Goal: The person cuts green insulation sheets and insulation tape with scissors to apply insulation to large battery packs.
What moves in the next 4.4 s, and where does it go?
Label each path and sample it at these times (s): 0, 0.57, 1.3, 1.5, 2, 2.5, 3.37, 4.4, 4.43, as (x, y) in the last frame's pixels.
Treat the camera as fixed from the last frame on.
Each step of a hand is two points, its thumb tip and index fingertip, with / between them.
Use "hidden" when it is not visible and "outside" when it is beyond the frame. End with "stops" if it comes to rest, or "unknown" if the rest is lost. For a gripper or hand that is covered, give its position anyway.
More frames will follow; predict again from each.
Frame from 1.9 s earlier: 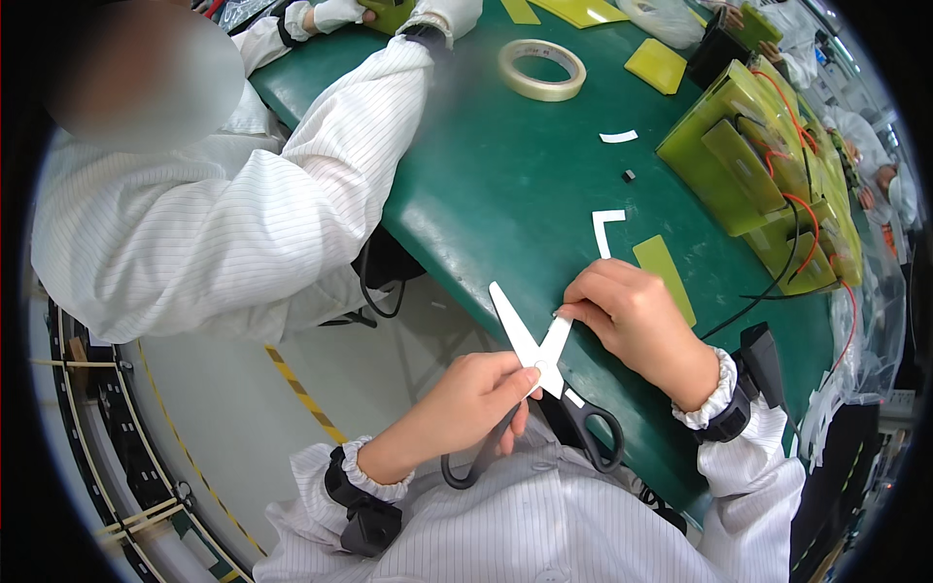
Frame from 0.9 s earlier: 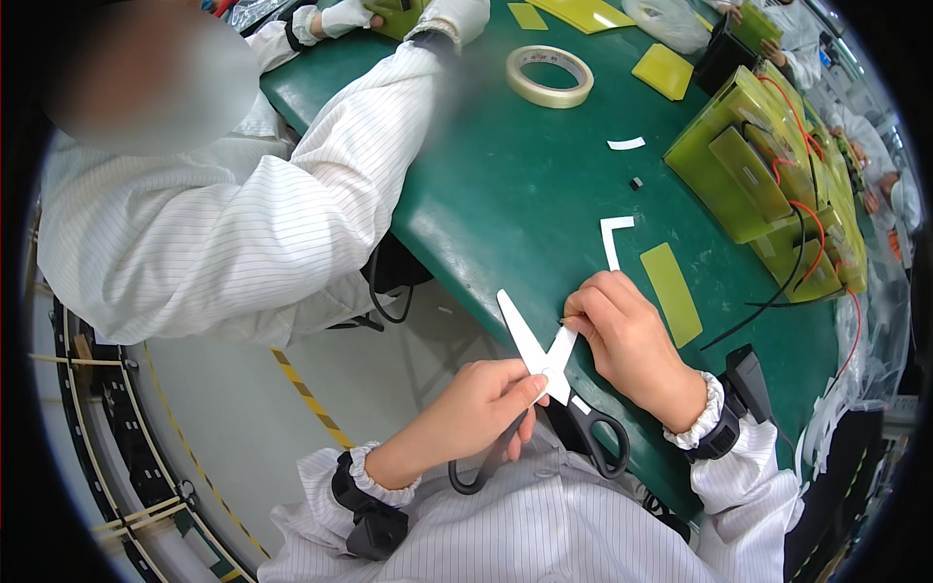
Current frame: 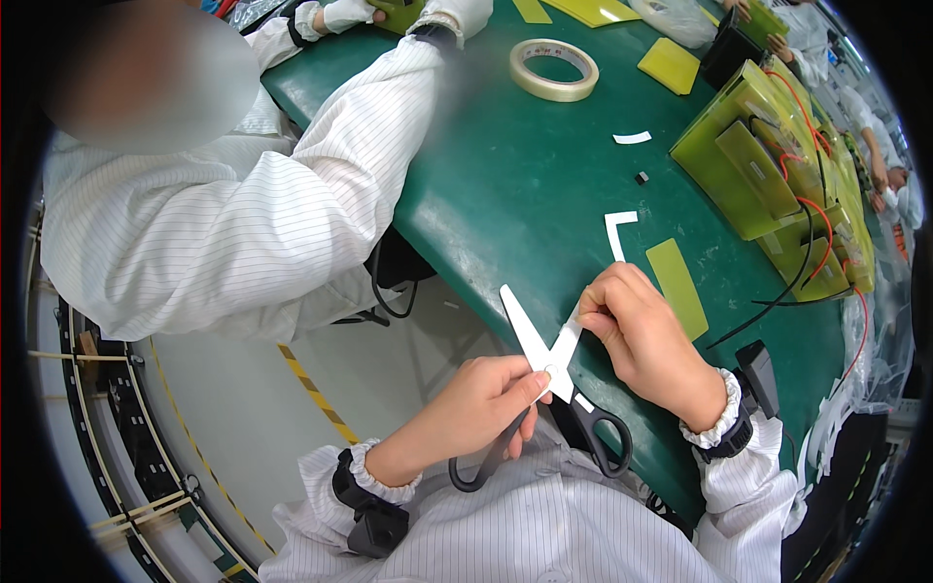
right hand: (585, 322)/(594, 312) (590, 319)/(591, 312) (579, 323)/(588, 321) (596, 318)/(599, 323) (648, 262)/(617, 288) (762, 208)/(757, 222) (733, 196)/(712, 177) (663, 171)/(664, 165) (658, 170)/(660, 163)

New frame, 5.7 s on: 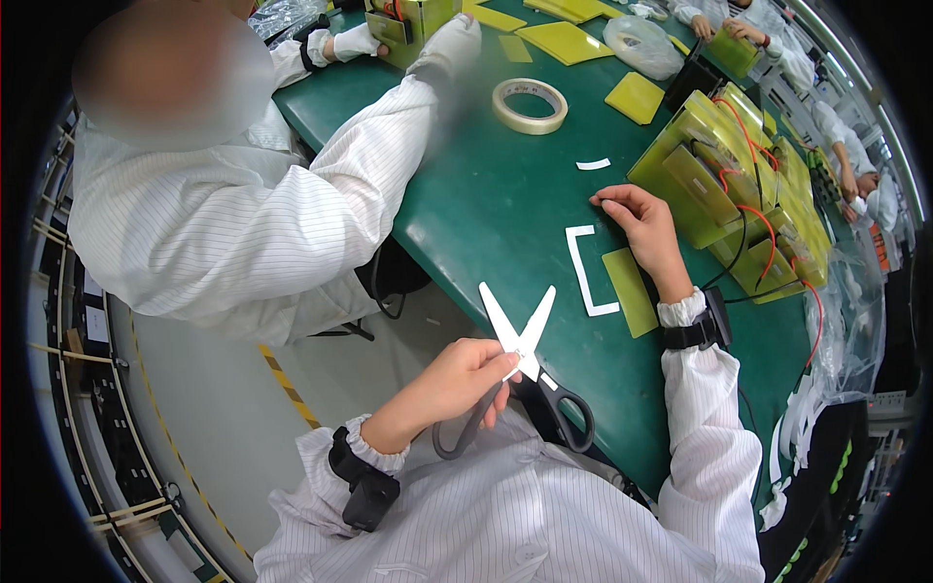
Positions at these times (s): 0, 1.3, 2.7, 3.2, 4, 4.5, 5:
small dark blade fragment: (595, 201) (611, 196) (654, 186) (639, 187) stops
right hand: (605, 201)/(597, 196) (618, 193)/(607, 183) (664, 179)/(643, 186) (647, 186)/(632, 177) (636, 190)/(620, 178) (634, 194)/(619, 176) (642, 180)/(616, 173)

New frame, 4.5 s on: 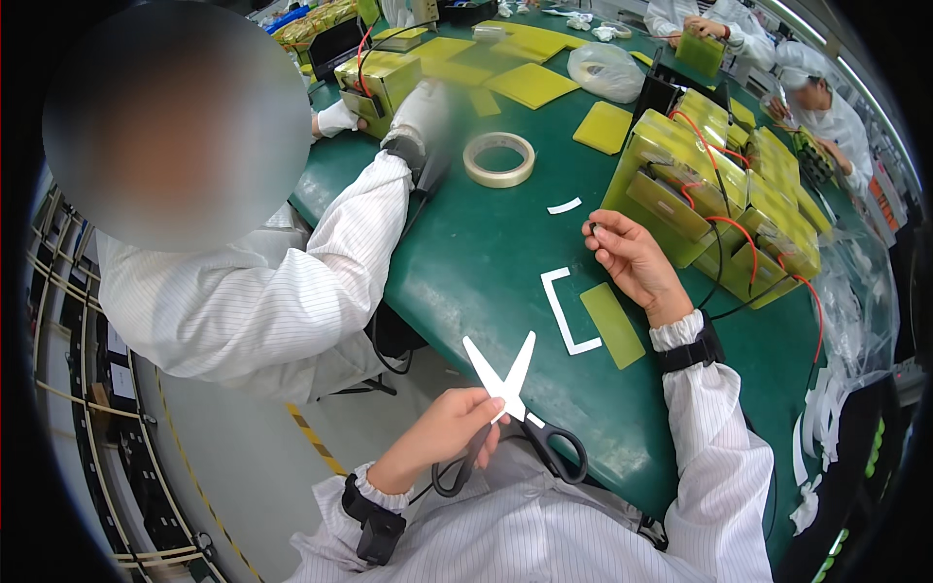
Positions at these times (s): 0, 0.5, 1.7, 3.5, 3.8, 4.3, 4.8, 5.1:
small dark blade fragment: (595, 229) (600, 223) (596, 216) (525, 360) (534, 346) (522, 362) (518, 359) (525, 344)
right hand: (605, 227)/(589, 213) (612, 212)/(588, 210) (628, 199)/(588, 203) (537, 364)/(533, 348) (537, 348)/(542, 336) (533, 363)/(535, 356) (530, 358)/(532, 358) (531, 345)/(542, 340)

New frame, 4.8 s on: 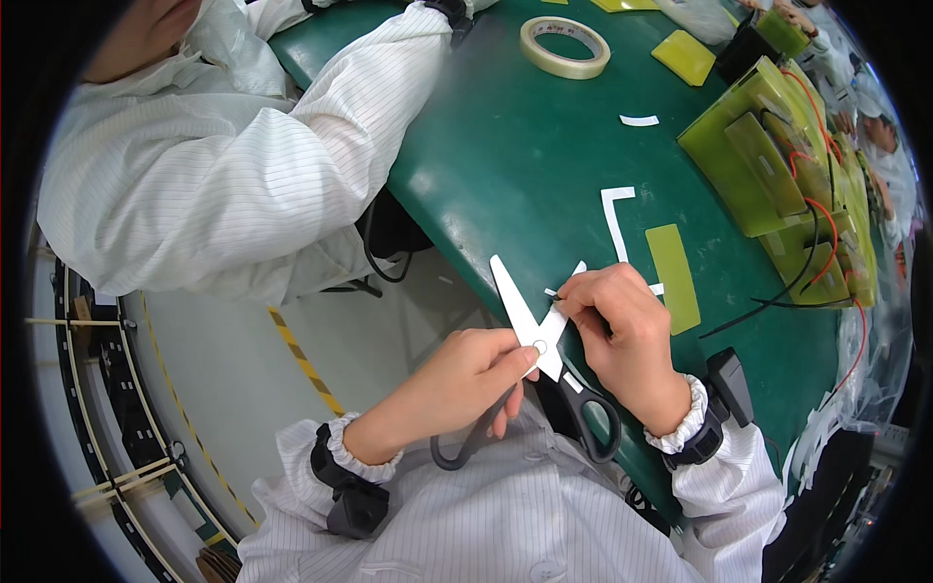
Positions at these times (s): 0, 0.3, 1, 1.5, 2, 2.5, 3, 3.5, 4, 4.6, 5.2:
scissors with white blades and black handles: (539, 348) (539, 347) (540, 348) (540, 345) (540, 345) (541, 345) (542, 345) (538, 347) (536, 344) (490, 356) (544, 342)
small dark blade fragment: (557, 296) (570, 279) (561, 294) (560, 292) (560, 291) (561, 292) (562, 288) (569, 276) (566, 274) (663, 223) (696, 323)
right hand: (571, 297)/(577, 299) (577, 281)/(593, 278) (571, 296)/(585, 297) (569, 295)/(591, 300) (572, 289)/(595, 294) (570, 295)/(593, 304) (573, 287)/(592, 292) (581, 279)/(598, 296) (576, 274)/(596, 284) (686, 221)/(688, 219) (701, 340)/(737, 325)

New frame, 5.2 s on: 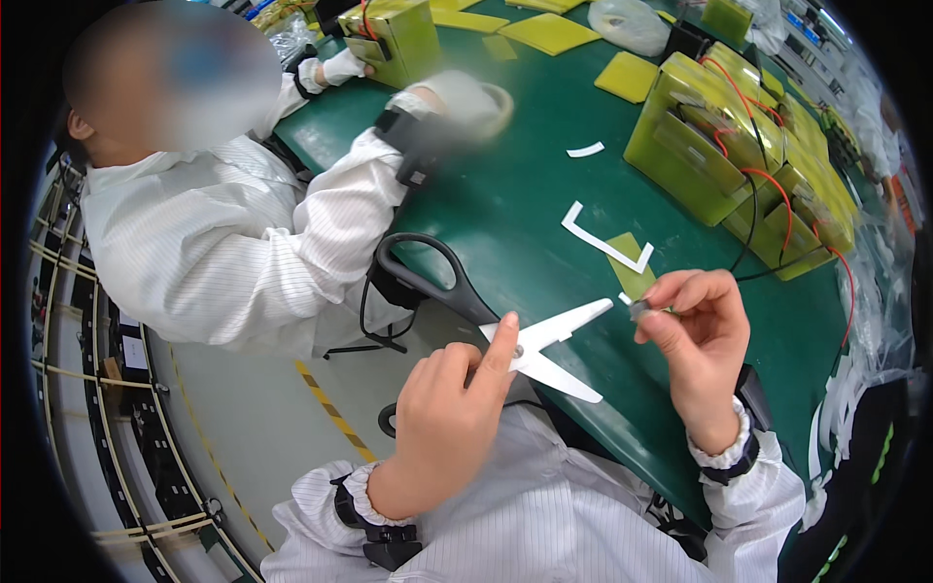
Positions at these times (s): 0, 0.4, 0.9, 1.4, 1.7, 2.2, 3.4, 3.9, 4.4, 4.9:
scissors with white blades and black handles: (518, 350) (524, 358) (514, 349) (529, 357) (539, 361) (514, 354) (505, 360) (527, 354) stops
small dark blade fragment: (639, 308) (593, 338) (586, 348) (591, 341) (604, 324) (626, 295) (657, 258) (634, 311) (634, 311) (604, 337)
left hand: (502, 377)/(513, 320) (518, 387)/(521, 329) (509, 377)/(510, 319) (523, 386)/(527, 322) (539, 393)/(537, 326) (513, 383)/(514, 318) (471, 356)/(525, 342) (523, 373)/(518, 332) (519, 374)/(510, 335) (524, 372)/(517, 342)
right hand: (647, 321)/(680, 300) (598, 350)/(618, 345) (593, 360)/(599, 352) (601, 364)/(589, 344) (607, 362)/(599, 337) (633, 309)/(635, 289) (661, 270)/(660, 215) (647, 316)/(640, 288) (638, 317)/(629, 298) (611, 348)/(608, 326)

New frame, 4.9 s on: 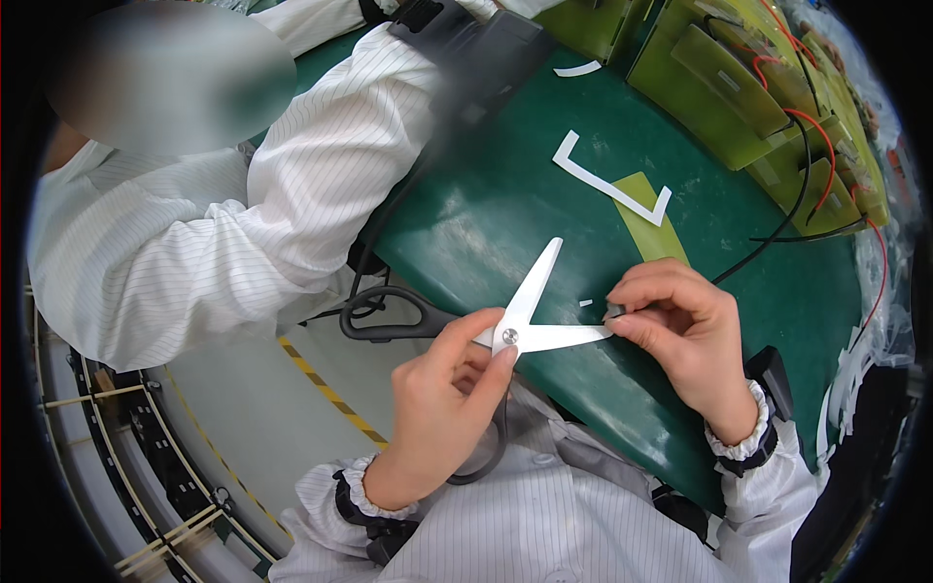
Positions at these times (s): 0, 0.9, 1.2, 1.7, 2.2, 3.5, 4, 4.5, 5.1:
small dark blade fragment: (612, 310) (592, 307) (571, 329) (575, 324) (574, 325) (585, 323) (575, 336) (578, 337) hidden
left hand: (510, 353)/(499, 315) (519, 349)/(511, 315) (517, 351)/(511, 316) (521, 346)/(512, 310) (522, 341)/(510, 310) stops
right hand: (621, 324)/(617, 297) (600, 324)/(599, 312) (593, 337)/(585, 329) (595, 330)/(592, 321) (594, 328)/(590, 321) (597, 332)/(598, 322) (601, 344)/(592, 336) (601, 338)/(592, 333) (605, 322)/(604, 318)

